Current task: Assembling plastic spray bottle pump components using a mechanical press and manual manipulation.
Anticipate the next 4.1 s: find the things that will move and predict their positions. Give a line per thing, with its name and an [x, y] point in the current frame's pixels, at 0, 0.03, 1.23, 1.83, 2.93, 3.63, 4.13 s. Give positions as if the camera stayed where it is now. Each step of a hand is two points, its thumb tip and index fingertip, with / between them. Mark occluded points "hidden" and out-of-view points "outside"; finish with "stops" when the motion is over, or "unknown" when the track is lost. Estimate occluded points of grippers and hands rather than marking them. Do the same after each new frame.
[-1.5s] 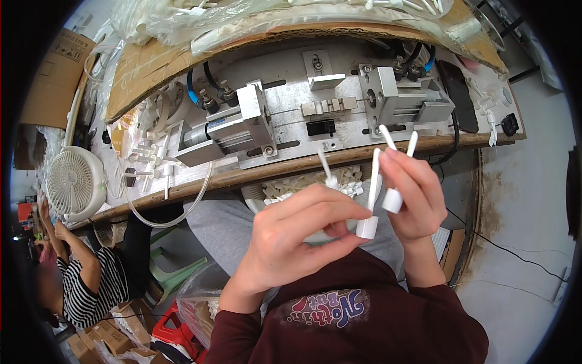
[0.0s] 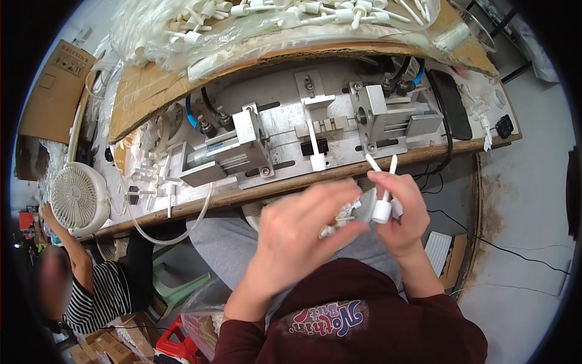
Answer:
white plastic pump nozzle: [387, 193] [382, 194] [311, 123] [316, 168] hidden hidden hidden
white plastic pump nozzle: [377, 170] [375, 170] [380, 169] [342, 150] [314, 144] hidden hidden
left hand: [348, 212]/[347, 188] [356, 224]/[357, 199] [321, 168]/[320, 151] [318, 203]/[319, 183] [326, 234]/[315, 200] [319, 246]/[317, 220] [323, 248]/[325, 224]
right hand: [374, 195]/[380, 176] [370, 195]/[376, 176] [357, 199]/[376, 173] [348, 180]/[345, 160] [334, 193]/[334, 182] [299, 1]/outside [279, 12]/outside

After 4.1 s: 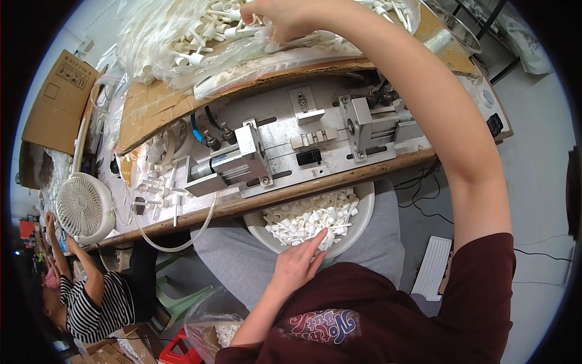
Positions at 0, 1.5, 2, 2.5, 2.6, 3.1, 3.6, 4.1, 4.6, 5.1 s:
white plastic pump nozzle: hidden hidden [324, 195] [308, 150] [305, 142] [305, 139] [308, 161] hidden hidden hidden
white plastic pump nozzle: hidden [338, 98] [344, 208] [376, 197] [376, 198] [365, 211] [355, 209] [306, 147] [304, 136] [304, 137]
white plastic pump nozzle: hidden hidden [322, 158] [355, 156] [355, 160] [365, 166] [366, 159] [379, 160] [349, 171] [340, 169]
left hand: [322, 254]/[323, 230] [306, 213]/[266, 166] [338, 221]/[322, 191] [316, 185]/[316, 167] [313, 179]/[314, 162] [313, 177]/[312, 165] [345, 247]/[352, 210] [310, 189]/[311, 168] [315, 180]/[314, 163] [315, 180]/[314, 162]
right hand: [273, 33]/[256, 22] [338, 92]/[320, 95] [322, 208]/[314, 180] [348, 182]/[352, 169] [345, 188]/[357, 177] [349, 184]/[358, 179] [358, 185]/[357, 174] [361, 188]/[367, 155] [343, 198]/[344, 185] [341, 200]/[343, 179]

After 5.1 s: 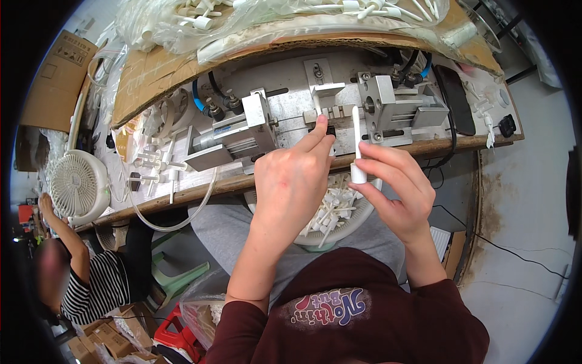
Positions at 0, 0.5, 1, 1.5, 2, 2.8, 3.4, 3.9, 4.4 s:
white plastic pump nozzle: [319, 111] [333, 225] hidden hidden hidden hidden hidden hidden hidden
white plastic pump nozzle: [357, 149] [321, 119] [319, 116] [332, 151] hidden hidden hidden hidden hidden
white plastic pump piece: hidden hidden hidden hidden hidden [494, 27] [481, 117] hidden hidden
left hand: [328, 159]/[328, 140] [331, 235]/[334, 221] [338, 231]/[338, 209] [310, 224]/[314, 218] [310, 229]/[328, 217] [314, 228]/[323, 209] [322, 231]/[335, 215] [328, 233]/[337, 212] [331, 240]/[337, 214]
right hand: [355, 184]/[361, 161] [334, 160]/[336, 151] [334, 160]/[338, 155] [336, 168]/[337, 146] outside [528, 54]/[515, 33] [482, 114]/[485, 116] [447, 42]/[450, 25] [346, 6]/outside

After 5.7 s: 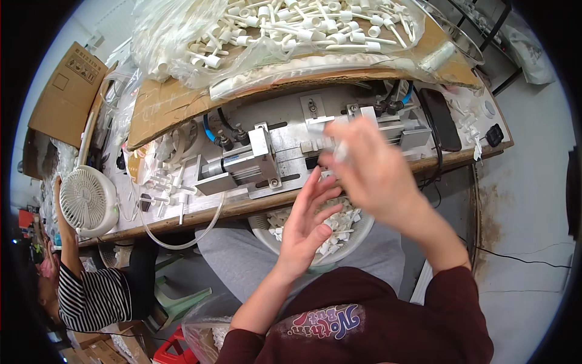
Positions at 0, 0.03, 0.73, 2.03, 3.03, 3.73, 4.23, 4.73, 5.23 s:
white plastic pump nozzle: hidden hidden [305, 178] [330, 168] [314, 148] hidden hidden hidden hidden
white plastic pump nozzle: hidden hidden hidden [293, 203] [273, 208] [316, 156] [314, 148] [320, 173] hidden
white plastic pump nozzle: [323, 141] [318, 162] [297, 194] [267, 212] [252, 220] [272, 218] [280, 187] [300, 167] [314, 143]
left hand: [329, 223]/[315, 176] [329, 223]/[316, 174] [305, 188]/[326, 184] [285, 200]/[303, 194] [263, 203]/[276, 189] [295, 211]/[298, 188] [293, 219]/[272, 176] [308, 196]/[303, 174] [324, 186]/[323, 168]
right hand: [330, 159]/[329, 132] [328, 177]/[324, 153] [324, 218]/[314, 186] [334, 196]/[335, 180] [323, 192]/[318, 175] [328, 187]/[325, 175] [325, 185]/[324, 171] [327, 199]/[328, 186] [332, 255]/[334, 243]

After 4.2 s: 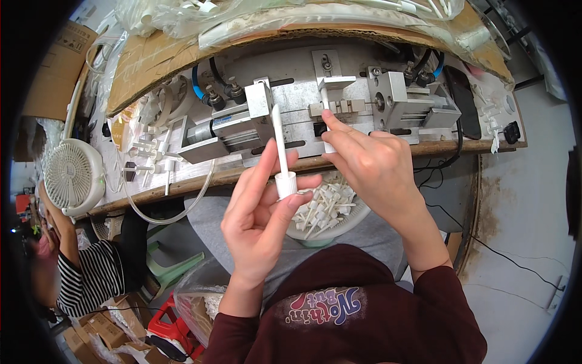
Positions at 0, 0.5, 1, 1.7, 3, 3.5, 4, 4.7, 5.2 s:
white plastic pump nozzle: [326, 111] [332, 141] hidden hidden hidden hidden hidden hidden hidden
white plastic pump nozzle: [283, 157] [310, 134] [327, 106] [341, 160] hidden hidden hidden hidden hidden
white plastic pump nozzle: hidden hidden hidden hidden [348, 143] [332, 154] [326, 105] hidden hidden
white plastic pump nozzle: hidden hidden hidden hidden hidden [388, 146] [402, 151] hidden hidden
bunch of white plastic pump nozzles: hidden hidden hidden hidden [370, 112] [401, 143] [414, 151] [427, 147] [428, 129]
left hand: [297, 197]/[274, 143] [316, 170]/[313, 143] [334, 157]/[336, 137] [339, 192]/[342, 173] [334, 193]/[348, 169] [337, 197]/[340, 172] [337, 153]/[338, 134] [350, 139]/[346, 134] [359, 195]/[351, 183]
right hand: [335, 157]/[336, 140] [337, 173]/[340, 158] [334, 233]/[338, 220] [369, 18]/outside [354, 119]/[339, 134] [389, 134]/[363, 132] [403, 144]/[376, 133] [434, 133]/[413, 124] [433, 105]/[410, 101]

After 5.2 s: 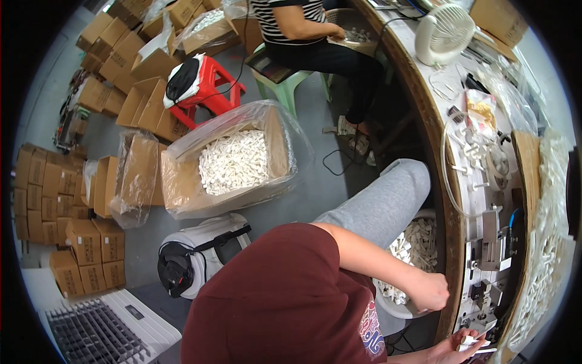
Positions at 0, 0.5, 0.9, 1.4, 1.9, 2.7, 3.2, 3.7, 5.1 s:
white plastic pump nozzle: hidden hidden hidden hidden hidden [458, 318] [471, 302] [484, 289] [467, 297]
bunch of white plastic pump nozzles: [473, 344] [485, 328] [490, 320] [484, 323] [479, 326] [467, 324] [449, 340] [447, 341] [449, 329]
left hand: [418, 309]/[426, 302] [394, 298]/[408, 291] [386, 293]/[398, 285] [387, 290]/[395, 284] [417, 319]/[422, 310] [444, 325]/[452, 320] [446, 309]/[463, 308] [462, 297]/[472, 296] [437, 324]/[452, 328]
right hand: [486, 343]/[485, 332] [501, 325]/[493, 316] [505, 320]/[497, 312] [501, 322]/[490, 311] [493, 326]/[482, 318] [463, 321]/[464, 308] [456, 337]/[455, 325] [455, 337]/[454, 326] [458, 328]/[456, 313]

